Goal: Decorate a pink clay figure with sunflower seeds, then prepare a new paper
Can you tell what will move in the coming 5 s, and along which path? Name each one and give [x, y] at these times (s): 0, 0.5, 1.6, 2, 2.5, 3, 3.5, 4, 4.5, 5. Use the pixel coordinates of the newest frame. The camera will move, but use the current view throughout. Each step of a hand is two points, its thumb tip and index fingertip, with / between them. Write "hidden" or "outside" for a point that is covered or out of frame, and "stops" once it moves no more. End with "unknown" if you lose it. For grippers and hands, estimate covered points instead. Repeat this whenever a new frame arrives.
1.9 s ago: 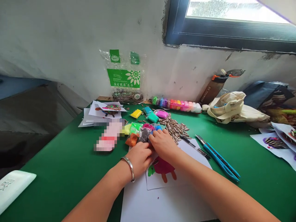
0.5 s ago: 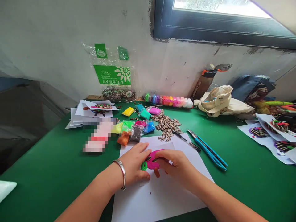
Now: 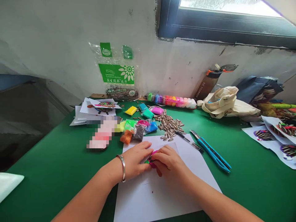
paper card with pink clay figure: [155, 165] [155, 166] [156, 164] [156, 164] [162, 160] [162, 160] [159, 159] stops
striped sunflower seed: hidden hidden hidden hidden hidden [170, 137] [154, 163] [152, 162] [151, 160] [154, 163]
left hand: [152, 167]/[155, 159] [150, 161]/[155, 157] [149, 159]/[155, 153] [149, 159]/[155, 154] [150, 154]/[154, 156] [150, 157]/[155, 154] [151, 157]/[155, 153] [151, 159]/[154, 152] stops
right hand: [155, 160]/[152, 165] [155, 158]/[155, 167] [157, 158]/[160, 169] [155, 160]/[160, 170] [175, 140]/[170, 141] [173, 137]/[170, 139] [157, 164]/[155, 171] [158, 161]/[158, 170] [154, 161]/[155, 167] [160, 161]/[160, 170]

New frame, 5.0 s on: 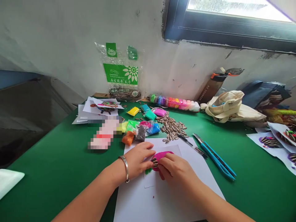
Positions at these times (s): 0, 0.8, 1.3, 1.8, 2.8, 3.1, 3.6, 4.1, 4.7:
striped sunflower seed: hidden hidden hidden [163, 141] [156, 156] [155, 155] [156, 156] hidden hidden
left hand: [153, 163]/[158, 156] [155, 161]/[158, 156] [153, 161]/[157, 158] [153, 160]/[157, 157] [154, 158]/[157, 158] [152, 157]/[158, 156] [152, 155]/[158, 155] [142, 164]/[152, 163] [140, 167]/[152, 162]
right hand: [163, 164]/[162, 173] [167, 158]/[167, 169] [166, 139]/[165, 143] [168, 144]/[162, 145] [159, 153]/[159, 161] [158, 154]/[159, 161] [162, 153]/[163, 160] [161, 159]/[164, 164] [162, 158]/[164, 165]

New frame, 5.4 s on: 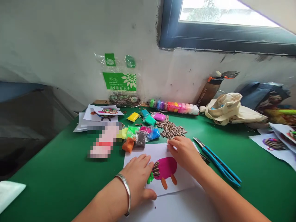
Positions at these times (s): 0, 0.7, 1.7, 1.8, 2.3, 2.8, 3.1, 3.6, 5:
striped sunflower seed: [168, 142] [166, 154] [159, 162] [158, 162] [157, 163] hidden hidden hidden hidden
left hand: [155, 199]/[154, 164] [152, 192]/[157, 160] [152, 181]/[156, 164] [152, 181]/[156, 165] [151, 182]/[156, 163] [154, 185]/[158, 165] [154, 185]/[159, 166] [154, 186]/[159, 166] [153, 192]/[156, 164]
right hand: [169, 145]/[168, 146] [170, 155]/[167, 158] [163, 162]/[162, 171] [163, 162]/[164, 172] [159, 164]/[164, 176] [163, 165]/[165, 179] [162, 166]/[166, 180] [164, 163]/[166, 176] [173, 143]/[169, 145]

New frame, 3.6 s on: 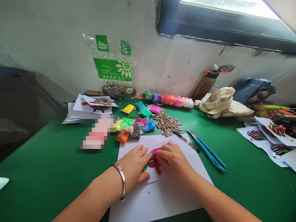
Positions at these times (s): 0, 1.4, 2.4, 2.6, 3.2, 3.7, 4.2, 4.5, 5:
striped sunflower seed: hidden hidden hidden hidden [163, 132] [157, 155] [163, 145] [162, 148] [158, 159]
left hand: [147, 176]/[153, 157] [147, 181]/[150, 155] [148, 181]/[151, 158] [149, 186]/[151, 158] [149, 190]/[151, 155] [147, 186]/[150, 154] [147, 192]/[149, 154] [147, 189]/[149, 154] [145, 184]/[148, 154]
right hand: [158, 154]/[160, 166] [167, 136]/[164, 138] [171, 133]/[164, 134] [168, 133]/[162, 134] [169, 135]/[164, 137] [161, 154]/[160, 162] [167, 145]/[165, 146] [166, 147]/[165, 150] [161, 157]/[155, 166]

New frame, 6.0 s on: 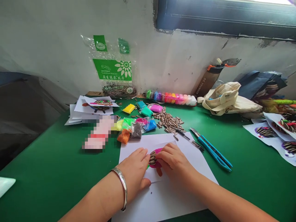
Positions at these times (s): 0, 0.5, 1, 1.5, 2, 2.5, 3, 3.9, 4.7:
striped sunflower seed: hidden hidden hidden hidden hidden [173, 135] [160, 158] [156, 160] [157, 159]
right hand: [157, 158]/[160, 170] [160, 157]/[160, 169] [158, 161]/[161, 171] [158, 159]/[161, 170] [178, 138]/[174, 139] [177, 136]/[174, 139] [165, 158]/[159, 164] [159, 161]/[160, 171] [161, 161]/[160, 170]

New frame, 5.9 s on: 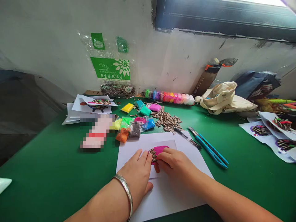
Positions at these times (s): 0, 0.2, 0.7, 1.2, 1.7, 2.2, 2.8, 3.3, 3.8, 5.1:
striped sunflower seed: hidden hidden hidden hidden hidden [172, 124] [156, 147] [156, 148] [156, 148] hidden
left hand: [153, 183]/[153, 156] [151, 182]/[152, 156] [146, 178]/[148, 155] [148, 177]/[148, 158] [145, 178]/[148, 157] [145, 176]/[147, 156] [151, 174]/[152, 152] [151, 173]/[152, 152] [153, 171]/[153, 153] [154, 170]/[152, 153]
right hand: [159, 161]/[158, 170] [170, 147]/[168, 154] [171, 129]/[169, 133] [165, 129]/[165, 134] [172, 130]/[171, 134] [174, 127]/[172, 129] [160, 148]/[160, 154] [160, 146]/[158, 152] [163, 146]/[158, 148] [168, 134]/[165, 135]

